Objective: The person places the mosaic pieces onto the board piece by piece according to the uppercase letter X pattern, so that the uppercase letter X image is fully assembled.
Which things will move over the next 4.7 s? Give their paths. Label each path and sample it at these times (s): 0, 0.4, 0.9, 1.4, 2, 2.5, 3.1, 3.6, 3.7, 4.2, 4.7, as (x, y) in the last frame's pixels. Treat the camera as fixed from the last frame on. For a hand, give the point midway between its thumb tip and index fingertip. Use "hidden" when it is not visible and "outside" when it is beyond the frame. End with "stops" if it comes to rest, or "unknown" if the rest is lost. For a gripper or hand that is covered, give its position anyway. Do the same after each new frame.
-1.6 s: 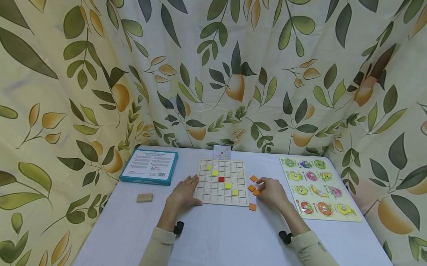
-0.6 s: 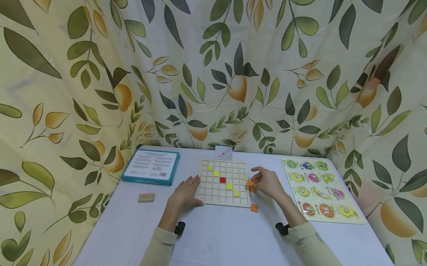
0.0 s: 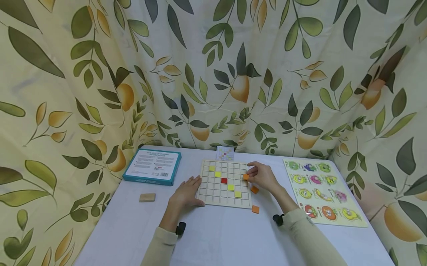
orange square mosaic tile: (246, 177) (241, 174) (238, 171) stops
orange square mosaic tile: (257, 180) (257, 180) (257, 180) (257, 180) (257, 180) (257, 180) (257, 180) (257, 181) (257, 182) (254, 178) (246, 175)
right hand: (255, 172) (250, 169) (246, 167) (246, 167) (248, 167) (257, 168) (266, 176) (266, 177) (266, 177) (264, 174) (254, 170)

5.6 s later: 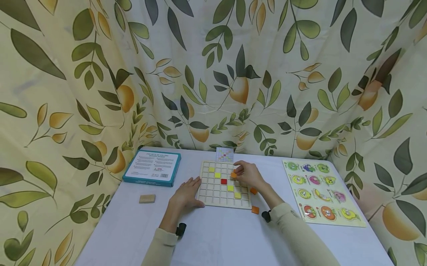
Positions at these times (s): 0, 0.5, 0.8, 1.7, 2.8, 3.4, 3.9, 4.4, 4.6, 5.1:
orange square mosaic tile: (254, 191) (254, 191) (254, 191) (254, 191) (254, 190) (254, 186) (244, 181) (235, 179) (232, 179) (225, 182)
right hand: (242, 172) (240, 172) (238, 173) (249, 173) (261, 187) (262, 182) (252, 177) (242, 175) (239, 176) (232, 178)

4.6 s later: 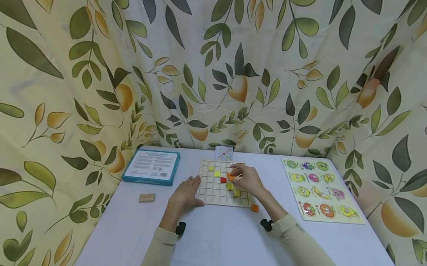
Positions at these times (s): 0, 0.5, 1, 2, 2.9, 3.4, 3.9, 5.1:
orange square mosaic tile: (232, 178) (224, 180) (220, 182) (216, 185) stops
right hand: (238, 175) (231, 176) (226, 178) (224, 182) (232, 181) (244, 182) (254, 187) (260, 204)

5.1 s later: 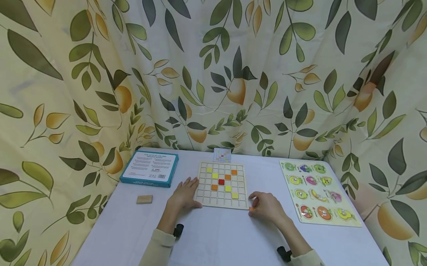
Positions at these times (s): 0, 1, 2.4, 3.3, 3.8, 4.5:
orange square mosaic tile: (252, 209) (248, 196) (215, 188) (209, 189) (208, 191) (207, 193)
right hand: (257, 206) (254, 190) (222, 183) (212, 187) (212, 188) (217, 189)

